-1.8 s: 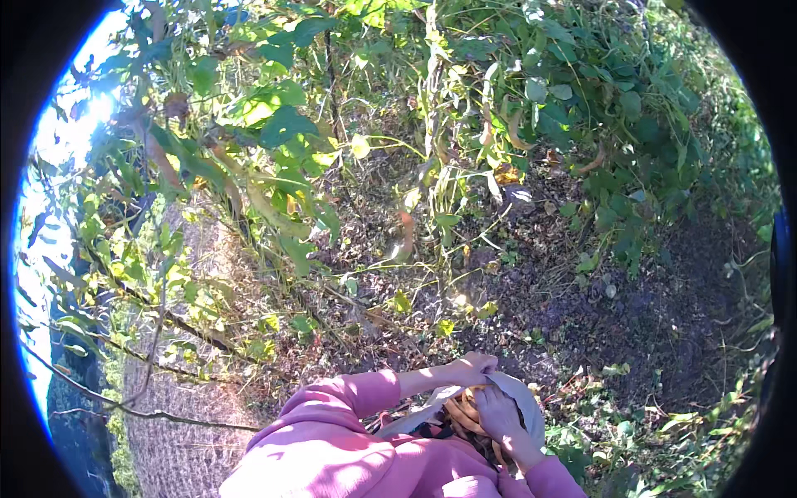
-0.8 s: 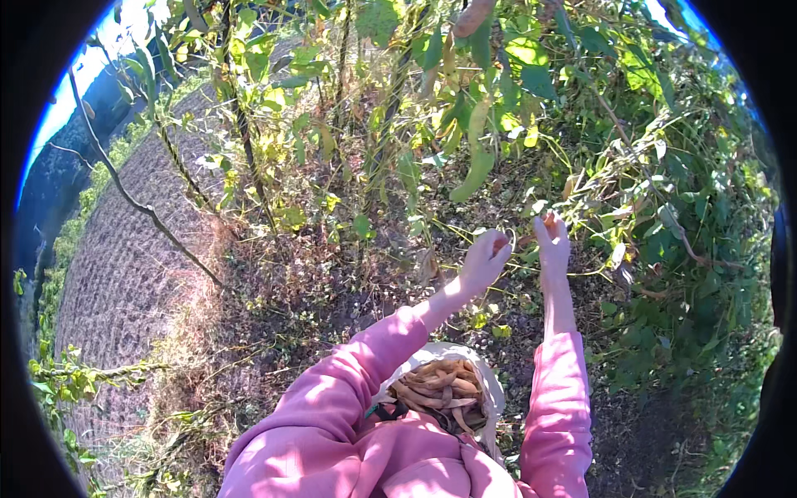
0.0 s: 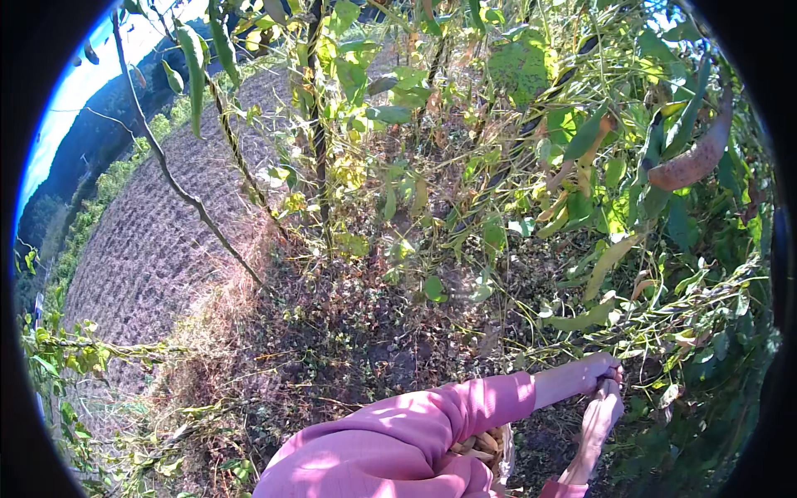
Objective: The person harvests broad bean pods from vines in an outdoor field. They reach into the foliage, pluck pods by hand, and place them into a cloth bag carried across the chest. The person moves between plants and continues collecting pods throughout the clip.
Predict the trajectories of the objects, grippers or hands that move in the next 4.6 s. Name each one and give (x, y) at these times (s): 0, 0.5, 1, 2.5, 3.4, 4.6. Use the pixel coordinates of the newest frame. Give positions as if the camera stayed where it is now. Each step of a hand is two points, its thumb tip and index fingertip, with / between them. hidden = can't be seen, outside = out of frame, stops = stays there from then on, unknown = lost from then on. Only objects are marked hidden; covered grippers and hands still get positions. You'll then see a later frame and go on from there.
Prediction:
bunch of brown bean pods: (605, 383) (560, 473) (544, 481) outside outside outside
left hand: (616, 360)/(616, 364) (567, 371)/(567, 379) (534, 270)/(540, 281) outside outside outside
right hand: (605, 381)/(598, 386) (585, 434)/(584, 433) (582, 433)/(576, 435) outside outside outside

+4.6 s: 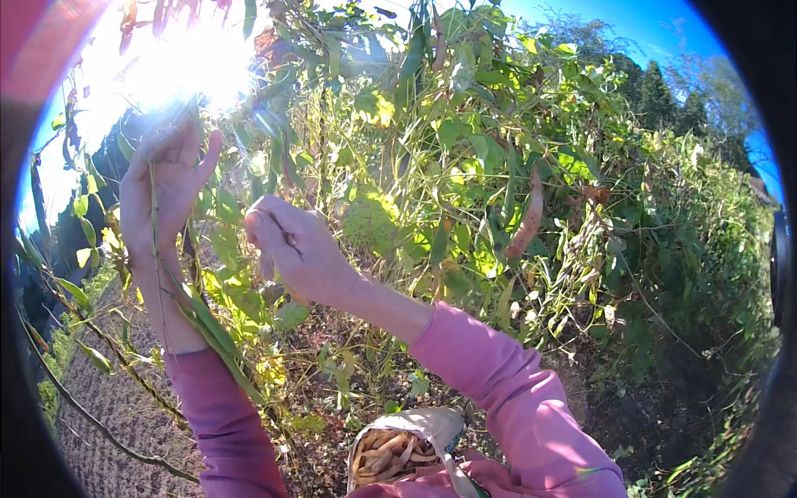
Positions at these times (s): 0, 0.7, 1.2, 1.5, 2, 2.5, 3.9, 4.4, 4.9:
bunch of brown bean pods: (271, 249) (556, 191) (562, 227) (576, 301) (672, 82) (491, 21) (667, 66) (746, 379) (547, 423)
curved pinkish bean pod: (530, 222) (530, 230) (536, 263) (549, 315) hidden hidden hidden hidden hidden
left hand: (148, 140)/(145, 146) (493, 108)/(502, 124) (516, 101)/(524, 107) (502, 91)/(514, 96) (518, 141)/(527, 154) (523, 188)/(528, 205) (415, 23)/(419, 9) (382, 67)/(384, 61) (401, 59)/(396, 58)
right hand: (252, 234)/(256, 236) (545, 174)/(549, 175) (554, 191)/(562, 193) (609, 252)/(593, 253) (634, 3)/(627, 8) outside (658, 19)/(654, 22) unknown

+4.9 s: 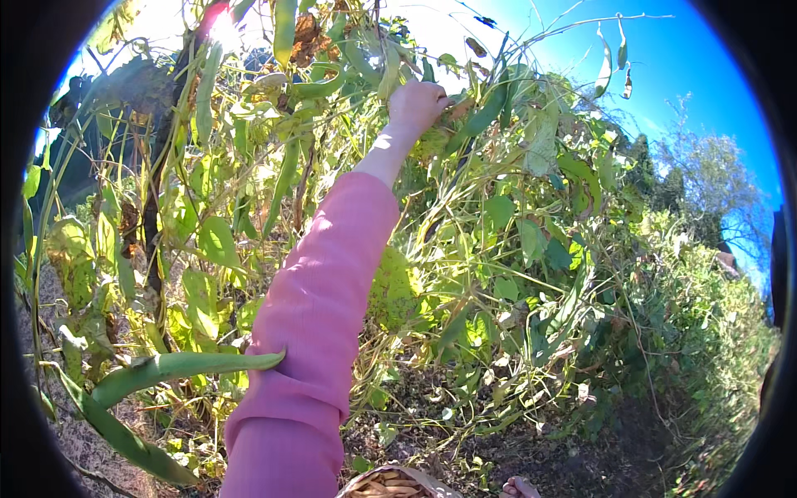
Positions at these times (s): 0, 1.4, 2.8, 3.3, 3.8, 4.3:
cream cloth bag: (396, 484) (396, 484) (396, 484) (396, 484) outside outside
bunch of brown bean pods: (517, 488) (451, 135) (487, 150) (523, 135) (586, 204) (648, 307)
left hand: (449, 102)/(443, 98) (437, 110)/(425, 107) (484, 99)/(479, 103) (387, 141)/(394, 127) (375, 484)/(378, 477) (410, 376)/(433, 370)
right hand: (510, 472)/(505, 469) (452, 81)/(445, 88) (486, 99)/(482, 106) (566, 96)/(551, 95) unknown

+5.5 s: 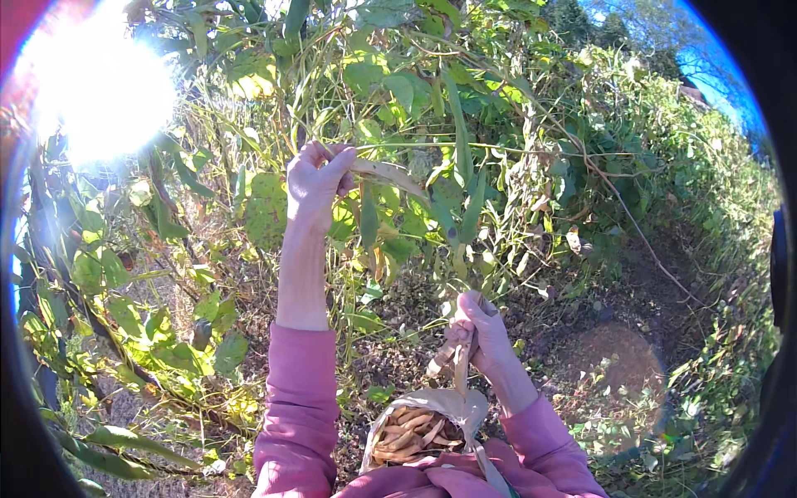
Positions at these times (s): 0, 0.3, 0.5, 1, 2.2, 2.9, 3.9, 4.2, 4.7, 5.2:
bunch of brown bean pods: (456, 351) (403, 277) (400, 254) (416, 250) (398, 436) (397, 442) hidden hidden hidden hidden
long tan bean pod: (389, 176) (375, 176) (360, 178) (376, 178) hidden hidden hidden hidden hidden hidden
small bunch of pale bean pods: hidden hidden hidden hidden hidden hidden (375, 262) (384, 283) (388, 304) (433, 307)
left hand: (351, 150)/(344, 153) (338, 161)/(322, 159) (326, 158)/(313, 158) (328, 164)/(312, 146) (398, 412)/(390, 409) (392, 412)/(390, 406) (383, 254)/(377, 252) (381, 296)/(387, 289) (386, 317)/(388, 328) (407, 290)/(404, 296)
right hand: (464, 300)/(462, 302) (430, 223)/(418, 216) (430, 213)/(428, 185) (440, 213)/(437, 204) (388, 427)/(389, 420) (402, 459)/(386, 457) (400, 349)/(392, 343) (415, 328)/(407, 329) (411, 293)/(403, 300) (418, 269)/(407, 271)

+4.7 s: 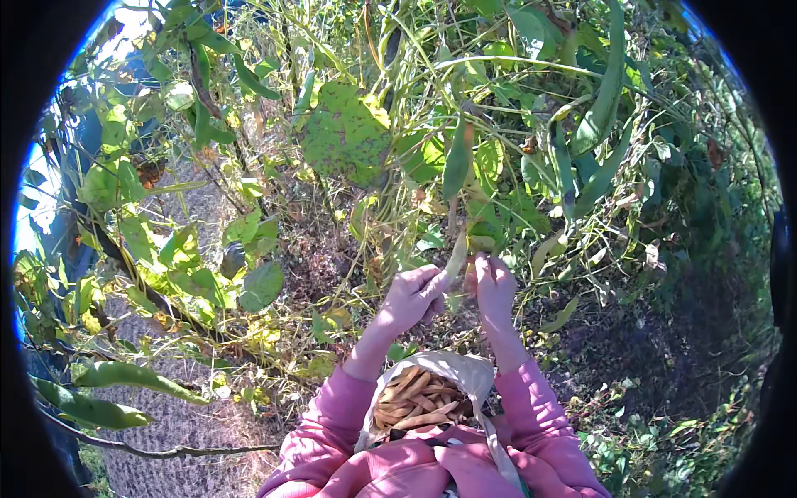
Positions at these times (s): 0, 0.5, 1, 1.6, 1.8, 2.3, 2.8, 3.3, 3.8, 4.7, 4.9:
small bunch of pale bean pods: (453, 264) (501, 280) (490, 287) (473, 322) (468, 302) (472, 285) (474, 302) (460, 232) (460, 210) (498, 259) (522, 259)
yellowish bean pod: (471, 147) (471, 147) (471, 147) (471, 147) (471, 147) (471, 147) (471, 147) hidden hidden (481, 175) (487, 182)
left hand: (447, 278)/(446, 290) (478, 254)/(472, 258) (487, 203)/(481, 203) (474, 195)/(466, 197) (477, 198)/(475, 200) (477, 202)/(472, 203) (471, 202)/(469, 222) (439, 156)/(435, 149) (455, 121)/(440, 130) (458, 129)/(452, 138) (460, 131)/(452, 139)
right hand: (480, 256)/(468, 261) (496, 234)/(483, 232) (489, 232)/(482, 249) (468, 271)/(461, 274) (474, 256)/(465, 254) (482, 235)/(474, 240) (484, 257)/(472, 260) (453, 199)/(450, 191) (453, 143)/(446, 153) (525, 186)/(514, 198) (500, 176)/(499, 170)

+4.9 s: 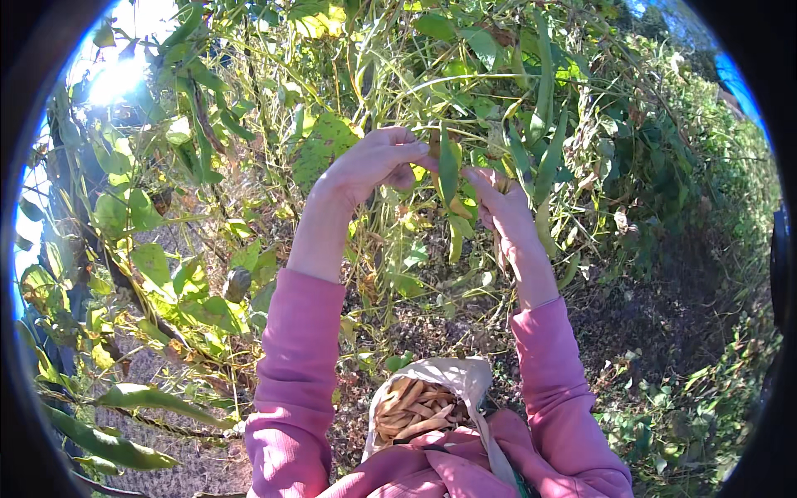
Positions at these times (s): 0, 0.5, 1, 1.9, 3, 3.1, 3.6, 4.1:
cream cloth bag: (430, 398) (430, 398) (430, 398) (430, 398) (561, 365) (552, 365) (567, 317) (559, 311)
small bunch of pale bean pods: (501, 247) (495, 205) (494, 225) (438, 368) hidden hidden hidden hidden
yellowish bean pod: (458, 181) (460, 176) (473, 164) hidden hidden hidden hidden hidden
left hand: (429, 144)/(423, 153) (431, 136)/(430, 157) (433, 139)/(426, 132) (394, 206)/(395, 189) (553, 337)/(554, 330) (554, 318)/(555, 312) (506, 258)/(502, 250) (493, 239)/(487, 231)
right hand: (468, 178)/(466, 174) (449, 139)/(440, 130) (462, 150)/(470, 168) (421, 364)/(427, 364) (550, 388)/(545, 378) (560, 382)/(555, 372) (558, 311)/(556, 307) (550, 327)/(544, 328)

